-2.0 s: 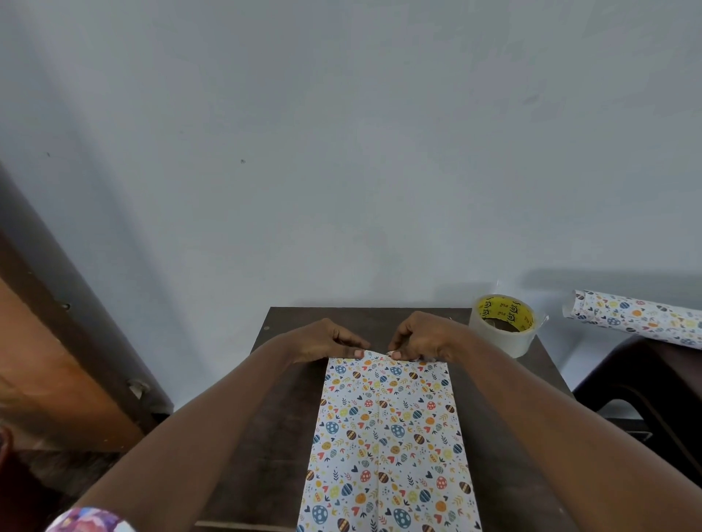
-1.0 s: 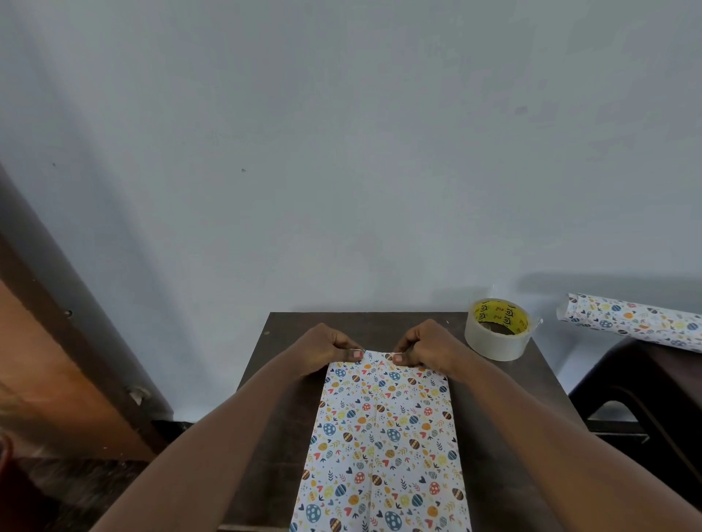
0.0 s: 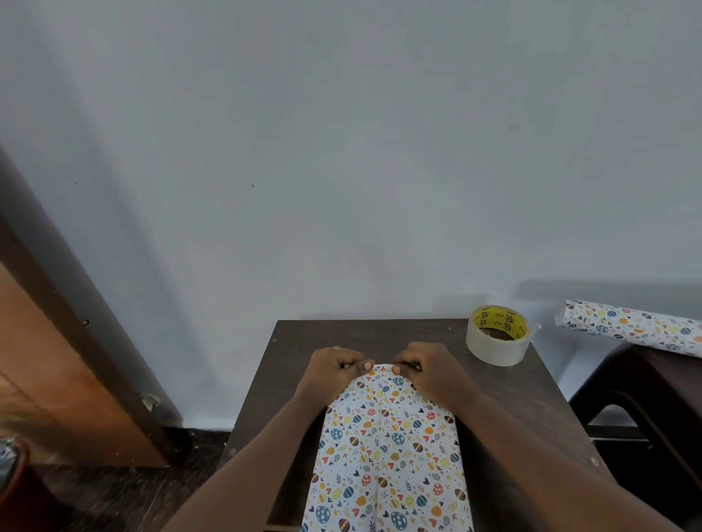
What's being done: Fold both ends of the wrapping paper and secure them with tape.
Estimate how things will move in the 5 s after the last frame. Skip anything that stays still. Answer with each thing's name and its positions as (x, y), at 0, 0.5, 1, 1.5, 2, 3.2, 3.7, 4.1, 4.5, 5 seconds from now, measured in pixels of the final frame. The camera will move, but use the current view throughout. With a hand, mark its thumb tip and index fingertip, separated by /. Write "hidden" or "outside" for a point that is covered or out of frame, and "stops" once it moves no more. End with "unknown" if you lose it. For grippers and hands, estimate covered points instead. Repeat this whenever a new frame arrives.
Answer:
left hand: (370, 362)/(373, 364) (372, 366)/(372, 365) (371, 369)/(370, 365) (370, 365)/(371, 353) (363, 362)/(364, 352) (363, 353)/(365, 352) (362, 359)/(369, 350) (353, 355)/(364, 348) (365, 353)/(371, 344) (360, 363)/(371, 357)
right hand: (392, 364)/(389, 360) (393, 363)/(396, 374) (384, 379)/(401, 358) (398, 365)/(402, 355) (408, 365)/(398, 347) (392, 352)/(387, 341) (402, 362)/(393, 351) (402, 362)/(394, 345) (393, 356)/(389, 353) (402, 364)/(391, 354)

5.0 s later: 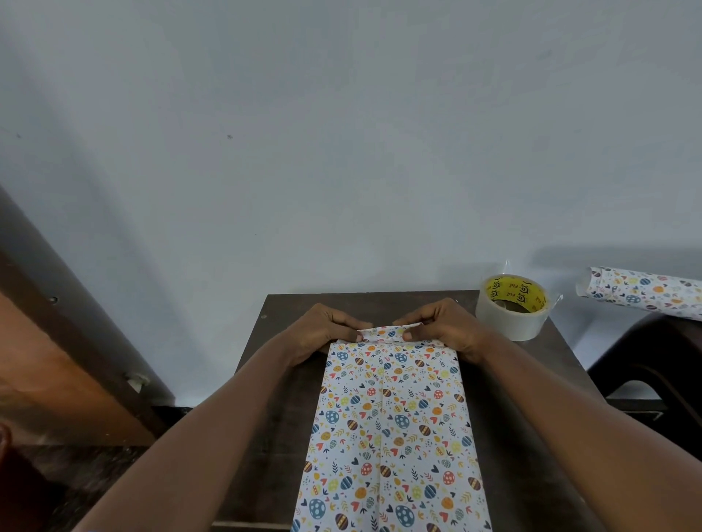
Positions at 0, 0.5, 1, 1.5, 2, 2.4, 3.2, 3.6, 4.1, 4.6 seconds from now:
gift package in patterned wrapping paper: (392, 426) (393, 427) (395, 428) (395, 429) (400, 432) (397, 433) (400, 441) (398, 440) (401, 446) (401, 444)
clear tape roll with yellow core: (512, 306) (512, 306) (512, 306) (512, 306) (512, 306) (512, 306) (512, 306) (511, 304) (478, 311) (476, 301)
small strip of clear tape: (555, 299) (555, 299) (555, 299) (555, 299) (555, 299) (555, 299) (555, 299) (545, 309) (477, 308) (479, 306)
left hand: (359, 340)/(371, 333) (366, 340)/(370, 334) (351, 342)/(369, 334) (368, 344)/(374, 337) (346, 354)/(372, 342) (364, 338)/(372, 351) (400, 357)/(395, 330) (401, 352)/(397, 322) (413, 342)/(383, 369) (402, 333)/(391, 356)
right hand: (406, 340)/(394, 330) (405, 340)/(405, 344) (403, 345)/(399, 328) (408, 334)/(398, 336) (400, 338)/(395, 329) (396, 346)/(395, 338) (406, 342)/(399, 341) (487, 309)/(500, 294) (494, 319)/(483, 306) (485, 314)/(484, 305)

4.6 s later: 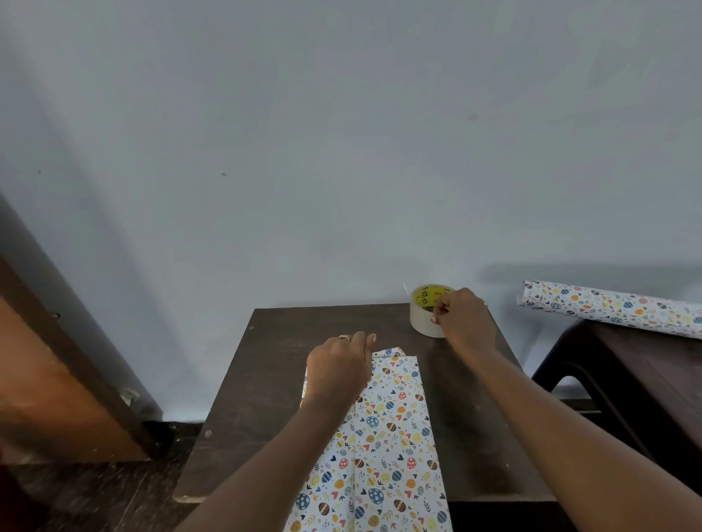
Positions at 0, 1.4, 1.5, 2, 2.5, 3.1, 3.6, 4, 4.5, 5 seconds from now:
gift package in patterned wrapping paper: (367, 431) (368, 432) (368, 432) (367, 434) (367, 437) (366, 445) stops
small strip of clear tape: (437, 315) (441, 353) (440, 331) (346, 292) (356, 346) (354, 355) (357, 355) (357, 350) hidden hidden
left hand: (368, 338)/(360, 357) (369, 356)/(361, 366) (357, 348)/(356, 349) (367, 361)/(362, 355) (375, 380)/(354, 356) (374, 378)/(349, 355) (354, 355)/(348, 354) (362, 364)/(350, 343) (362, 361)/(355, 342) (358, 358)/(354, 346)
right hand: (440, 321)/(439, 313) (443, 347)/(440, 344) (437, 332)/(438, 328) (361, 330)/(350, 293) (360, 347)/(353, 334) (355, 347)/(356, 354) (359, 353)/(362, 356) (357, 356)/(365, 357) (363, 343)/(361, 341) (383, 355)/(366, 354)

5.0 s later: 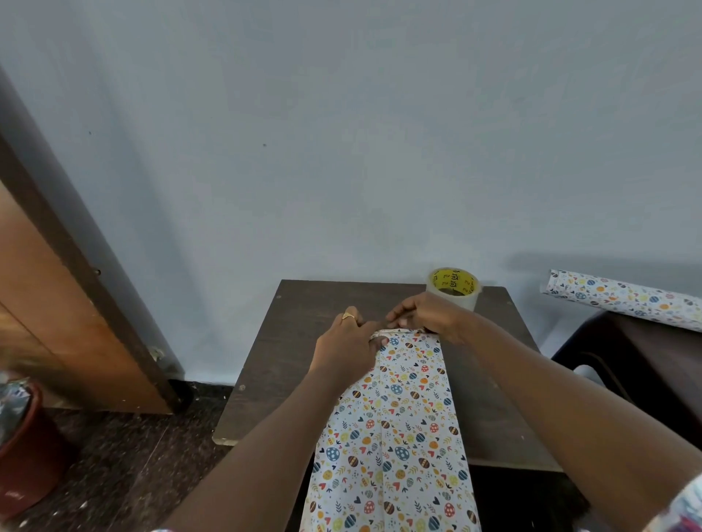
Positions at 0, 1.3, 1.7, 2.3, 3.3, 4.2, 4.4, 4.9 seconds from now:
gift package in patterned wrapping paper: (389, 414) (411, 416) (413, 375) (394, 381) (385, 292) (386, 298) stops
left hand: (384, 331)/(379, 319) (324, 336)/(320, 330) (295, 368)/(298, 391) (350, 338)/(335, 360) (337, 305)/(320, 276) (334, 260)/(335, 242) (343, 269)/(349, 255) (329, 312)/(326, 263)
right hand: (407, 330)/(391, 328) (401, 370)/(431, 376) (412, 345)/(393, 324) (422, 382)/(438, 394) (424, 299)/(435, 260) (451, 266)/(433, 247) (426, 281)/(432, 266) (450, 302)/(463, 244)

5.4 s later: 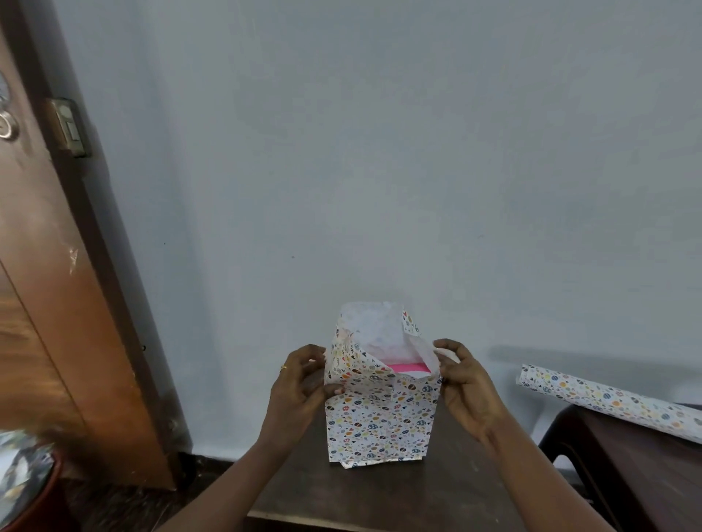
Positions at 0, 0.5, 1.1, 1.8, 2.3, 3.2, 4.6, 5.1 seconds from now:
left hand: (344, 385)/(330, 356) (341, 390)/(345, 367) (355, 376)/(351, 370) (353, 365)/(352, 335) (353, 344)/(355, 346) (365, 328)/(369, 320) (360, 333)/(364, 311) (358, 331)/(361, 317)
right hand: (431, 369)/(434, 347) (424, 391)/(424, 373) (416, 378)/(432, 384) (411, 365)/(411, 358) (406, 349)/(422, 356) (389, 327)/(388, 326) (400, 336)/(394, 312) (401, 331)/(389, 311)

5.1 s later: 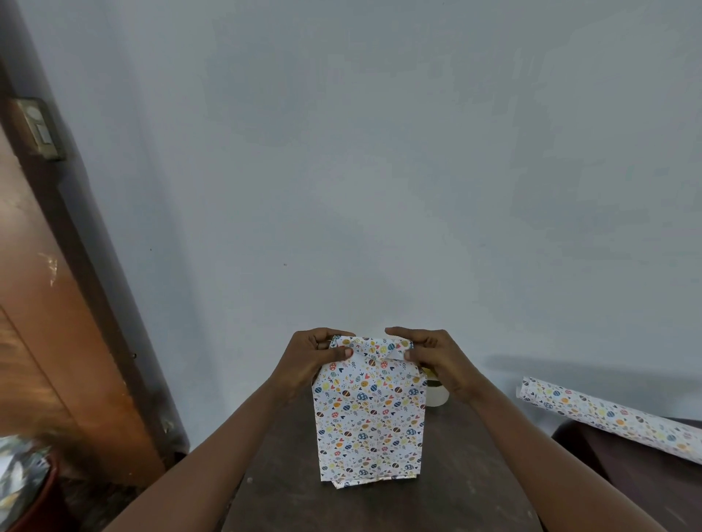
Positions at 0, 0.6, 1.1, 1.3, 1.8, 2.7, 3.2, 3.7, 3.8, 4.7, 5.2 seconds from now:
left hand: (350, 353)/(353, 338) (348, 353)/(353, 341) (346, 353)/(352, 341) (342, 352)/(348, 340) (346, 352)/(351, 339) (340, 365)/(350, 341) (321, 350)/(328, 344) (324, 362)/(334, 342) (326, 361)/(335, 344) (329, 359)/(343, 349) (328, 348)/(335, 332)
right hand: (395, 353)/(383, 331) (390, 356)/(384, 344) (403, 376)/(389, 347) (409, 390)/(415, 365) (410, 372)/(416, 370) (388, 349)/(381, 336) (386, 353)/(402, 327) (401, 334)/(397, 335) (395, 332)/(400, 342) (435, 342)/(415, 360) (407, 341)/(392, 332)

